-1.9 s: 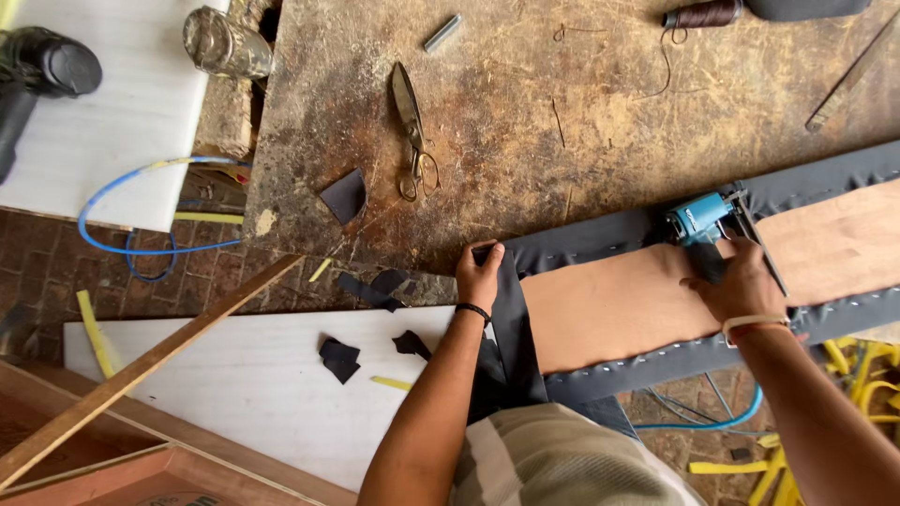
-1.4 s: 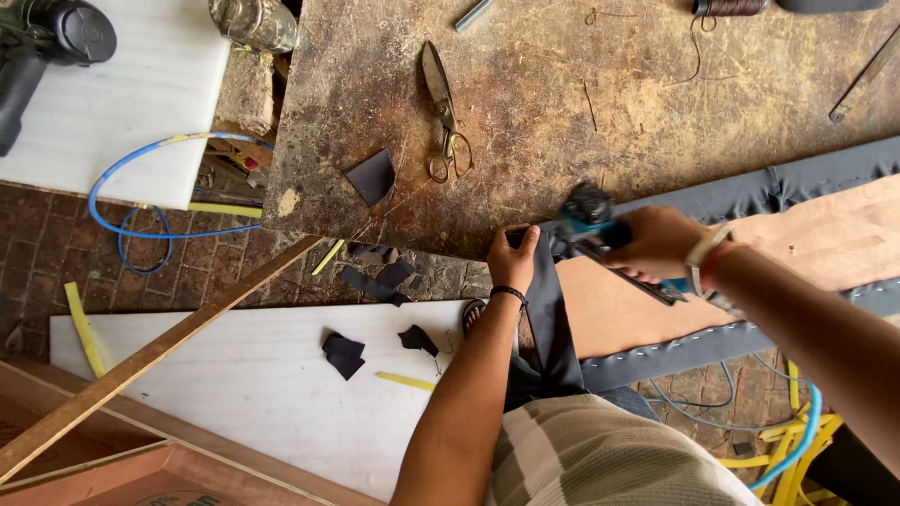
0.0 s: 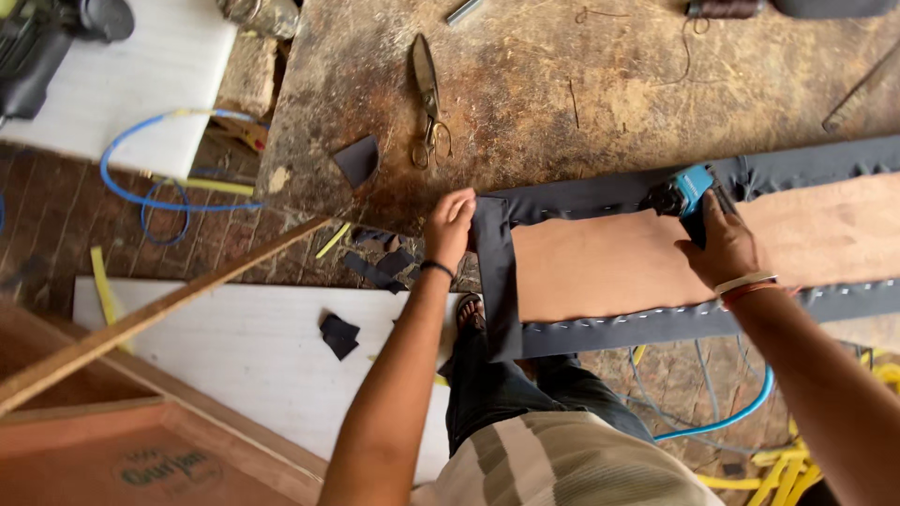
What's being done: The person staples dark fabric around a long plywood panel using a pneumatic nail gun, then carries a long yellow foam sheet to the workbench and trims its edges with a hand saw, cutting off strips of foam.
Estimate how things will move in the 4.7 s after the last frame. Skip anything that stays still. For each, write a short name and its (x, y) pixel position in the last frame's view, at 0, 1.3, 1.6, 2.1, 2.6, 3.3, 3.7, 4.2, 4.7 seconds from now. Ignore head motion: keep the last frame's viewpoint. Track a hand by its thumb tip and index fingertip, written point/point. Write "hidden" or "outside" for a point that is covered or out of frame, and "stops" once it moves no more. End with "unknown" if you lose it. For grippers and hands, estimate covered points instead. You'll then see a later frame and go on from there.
blue pneumatic nail gun: (699, 208) (655, 225) (655, 225) (655, 225) (655, 225) (655, 225) (655, 225) (678, 195) (526, 360)
left hand: (471, 201)/(470, 191) (481, 315)/(484, 307) (486, 313)/(486, 294) (487, 318)/(477, 310) (500, 313)/(491, 303) (466, 310)/(493, 292) (497, 312)/(504, 305) (506, 310)/(508, 312) (506, 304)/(508, 301)
right hand: (679, 246)/(707, 192) (477, 294)/(463, 308) (492, 299)/(489, 310) (486, 318)/(478, 318) (513, 321)/(518, 309) (500, 317)/(526, 327) (518, 318)/(526, 321) (665, 222)/(697, 172) (545, 338)/(554, 332)

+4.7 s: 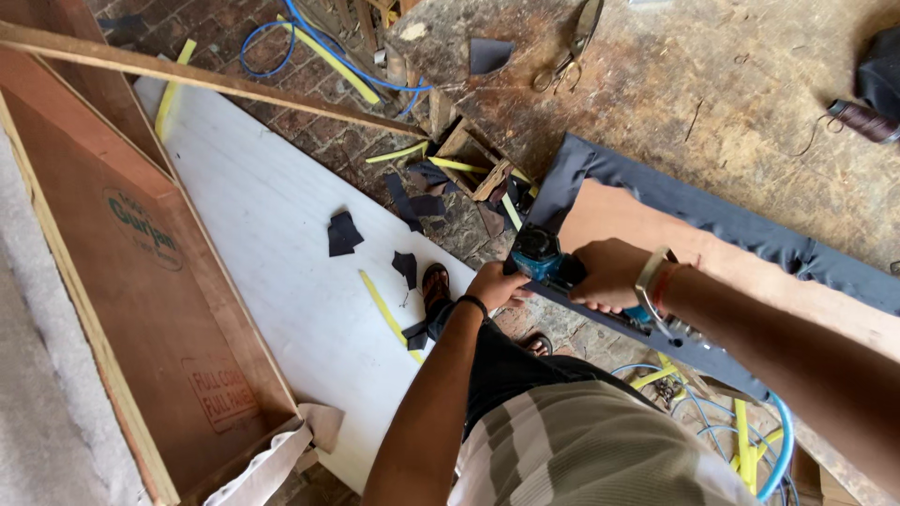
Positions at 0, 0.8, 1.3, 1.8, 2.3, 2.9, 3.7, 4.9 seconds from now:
blue pneumatic nail gun: (570, 274) (586, 259) (624, 238) (588, 214) (569, 244) (602, 267) (715, 391) outside
left hand: (530, 274)/(530, 277) (529, 274)/(531, 275) (515, 246)/(537, 251) (547, 266)/(536, 223) (549, 299)/(529, 252) (501, 328)/(506, 294) (552, 232)/(560, 230) (697, 428)/(702, 427)
right hand: (571, 295)/(580, 297) (590, 279)/(604, 287) (620, 274)/(632, 284) (591, 248)/(597, 257) (578, 271)/(589, 281) (589, 290)/(597, 294) (671, 400)/(687, 402) outside

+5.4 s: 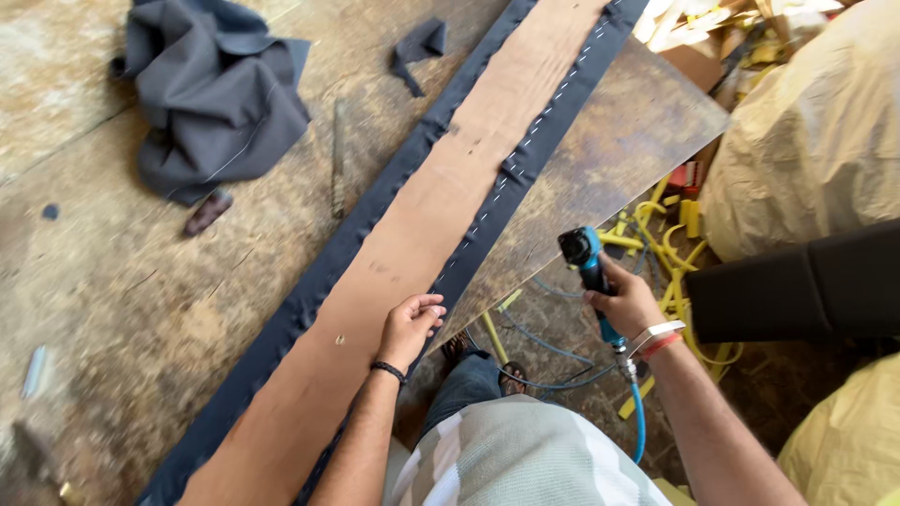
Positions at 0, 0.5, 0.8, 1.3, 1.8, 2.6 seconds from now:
blue pneumatic nail gun: (593, 274) (606, 225) (614, 180) (634, 109) (637, 121) (637, 121)
long plywood panel wrapped in dark fabric: (436, 204) (436, 204) (436, 204) (436, 204) (436, 204) (444, 183)
left hand: (435, 310)/(440, 301) (477, 250)/(473, 228) (494, 266)/(468, 230) (498, 261)/(461, 235) (480, 258)/(458, 244) (446, 266)/(431, 224)
right hand: (586, 298)/(596, 254) (613, 262)/(610, 218) (624, 213)/(615, 174) (635, 142)/(623, 111) (554, 150)/(551, 136) (520, 140)/(543, 141)

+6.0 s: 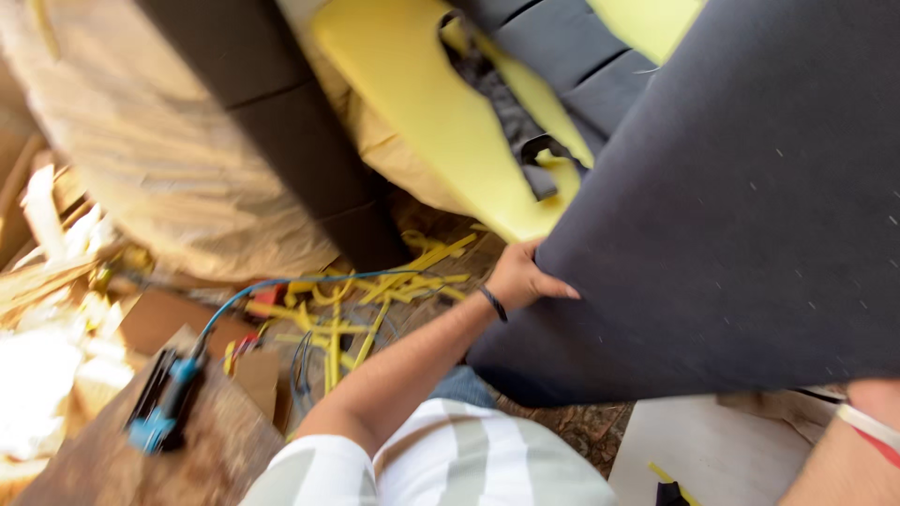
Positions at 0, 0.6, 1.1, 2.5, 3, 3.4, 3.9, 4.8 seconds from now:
long plywood panel wrapped in dark fabric: (731, 225) (398, 94) (289, 56) outside (351, 153) (351, 153) hidden hidden
left hand: (574, 293)/(574, 247) (392, 159)/(390, 138) (324, 160)/(323, 148) (326, 124)/(307, 109) (517, 284)/(523, 280) (655, 368)/(660, 364) (761, 296)/(771, 292) (804, 229)/(805, 228)
right hand: outside/(883, 230) (511, 80)/(529, 66) (369, 45)/(397, 55) (472, 156)/(475, 161) (684, 399)/(679, 385) outside outside outside

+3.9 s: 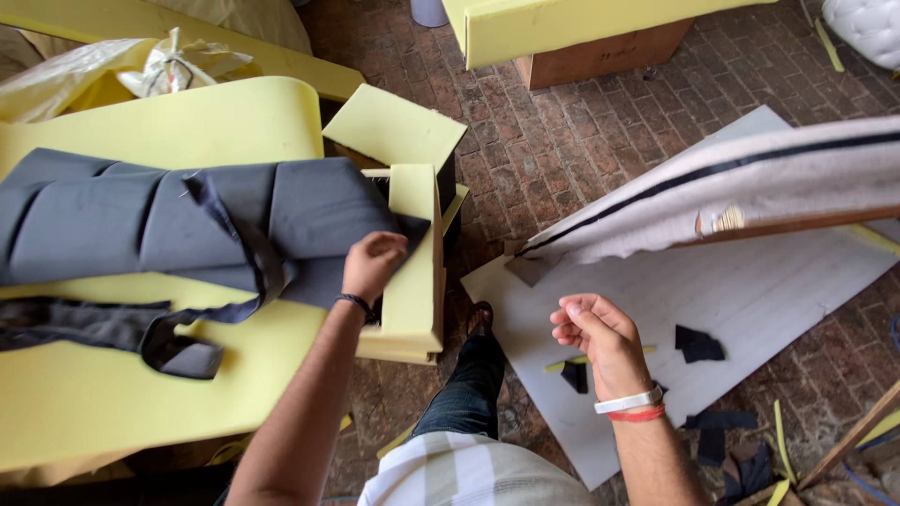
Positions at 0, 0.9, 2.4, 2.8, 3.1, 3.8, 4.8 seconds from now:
long yellow foam sheet: (176, 34) (176, 34) (176, 34) (176, 34) (176, 34) (20, 72) outside
left hand: (398, 249)/(400, 240) (378, 179)/(379, 176) (233, 9)/(232, 10) (181, 17)/(181, 19) (142, 22)/(143, 26) (161, 65)/(164, 76) (218, 44)/(221, 64)
right hand: (574, 307)/(563, 306) outside outside outside outside (24, 16)/(37, 23) outside

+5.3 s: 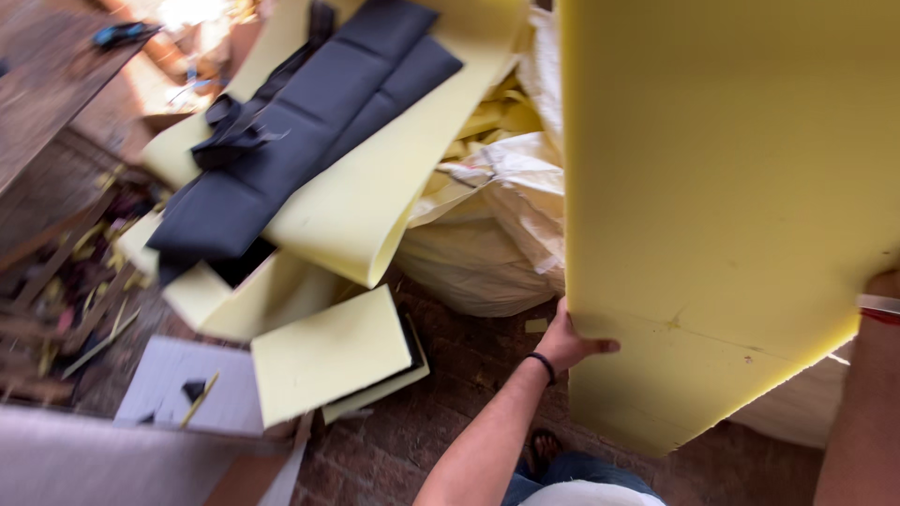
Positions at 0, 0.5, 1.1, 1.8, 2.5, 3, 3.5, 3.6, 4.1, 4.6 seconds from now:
long yellow foam sheet: (724, 183) (425, 212) (173, 265) (63, 218) outside outside (0, 199) (9, 195) (65, 168) (120, 151)
left hand: (609, 335)/(597, 303) (386, 371)/(367, 365) (67, 411)/(98, 390) outside/(20, 294) outside outside outside outside outside outside
right hand: (874, 221)/(866, 194) (492, 285)/(431, 208) (97, 369)/(110, 341) outside outside outside (13, 128)/(18, 134) (23, 127)/(32, 136) (63, 123)/(77, 137) (116, 122)/(143, 135)

